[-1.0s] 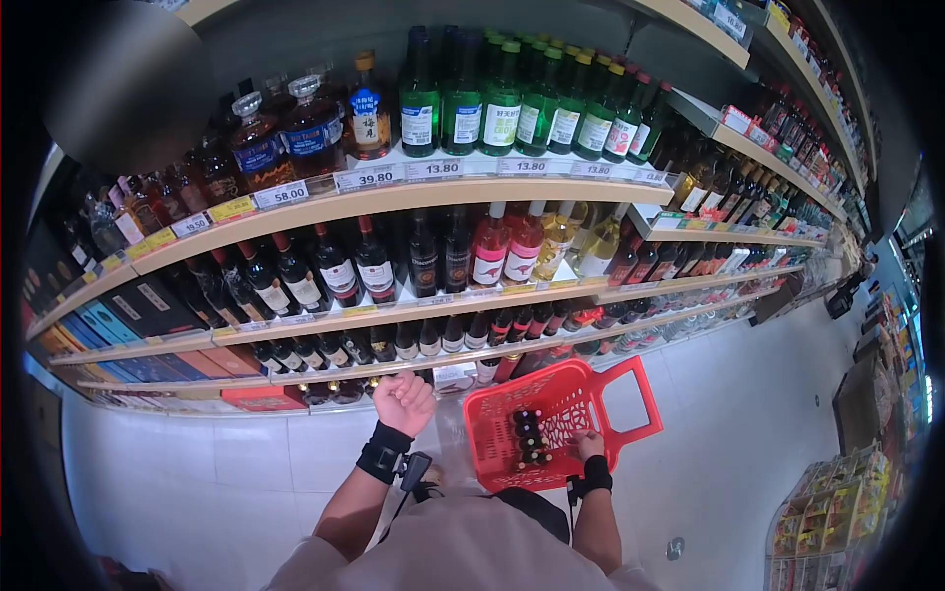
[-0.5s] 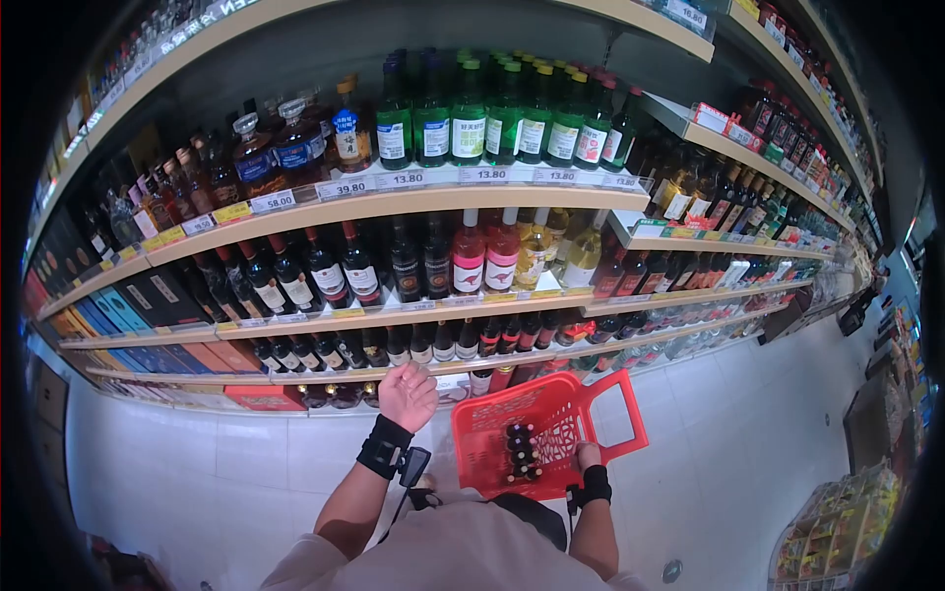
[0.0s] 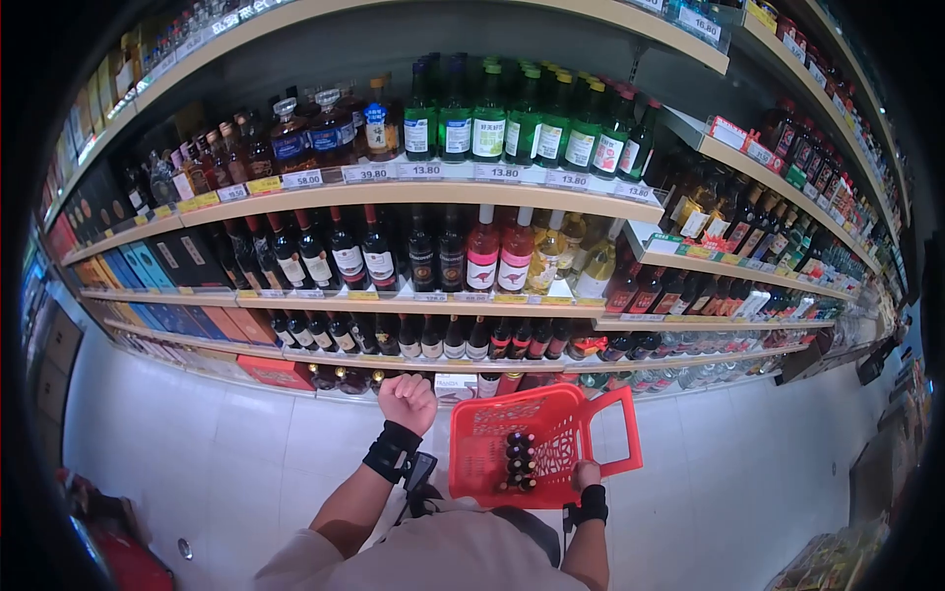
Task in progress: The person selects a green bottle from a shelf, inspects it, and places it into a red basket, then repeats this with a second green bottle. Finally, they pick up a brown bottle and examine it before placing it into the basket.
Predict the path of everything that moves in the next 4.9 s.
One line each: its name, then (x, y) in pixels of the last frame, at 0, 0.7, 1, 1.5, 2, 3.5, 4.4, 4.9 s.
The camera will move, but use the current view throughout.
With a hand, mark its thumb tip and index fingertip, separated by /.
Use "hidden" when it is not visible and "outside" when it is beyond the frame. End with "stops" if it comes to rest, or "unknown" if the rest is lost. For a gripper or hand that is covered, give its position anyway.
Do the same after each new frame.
red plastic shopping basket: (523, 446) (525, 448) (524, 447) (506, 447) (463, 447) (424, 443) (413, 432) (401, 424)
left hand: (398, 374)/(398, 395) (373, 395)/(378, 406) (357, 406)/(364, 417) (345, 411)/(351, 423) (307, 402)/(311, 412) (247, 372)/(245, 391) (263, 316)/(259, 329) (272, 282)/(264, 296)
right hand: (581, 463)/(572, 467) (626, 465)/(643, 450) (626, 458)/(638, 441) (610, 459)/(615, 444) (563, 466)/(574, 449) (480, 467)/(476, 470) (467, 448)/(460, 454) (403, 278)/(403, 299)

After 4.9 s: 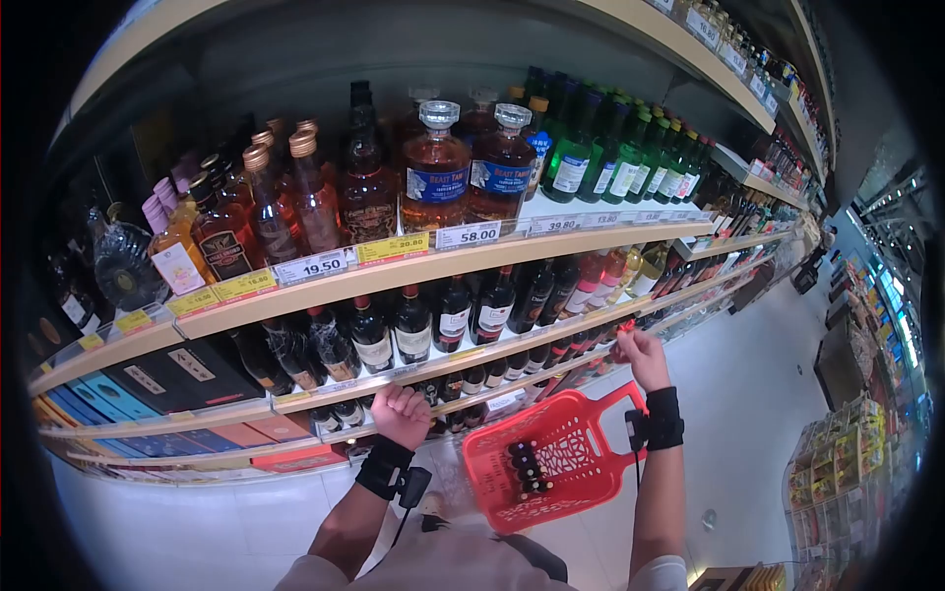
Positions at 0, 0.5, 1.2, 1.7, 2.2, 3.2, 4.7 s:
brown whisky bottle with blue label: (501, 170) (501, 170) (502, 169) (504, 169) (507, 170) (597, 338) (635, 449)
left hand: (390, 382)/(390, 404) (385, 384)/(385, 398) (366, 399)/(368, 413) (368, 402)/(369, 417) (363, 403)/(365, 418) (468, 386)/(488, 376) (621, 442)/(625, 431)
right hand: (622, 334)/(619, 353) (559, 206)/(574, 184) (478, 194)/(534, 139) (480, 191)/(531, 145) (478, 189)/(532, 150) (595, 342)/(614, 315) (647, 473)/(643, 425)

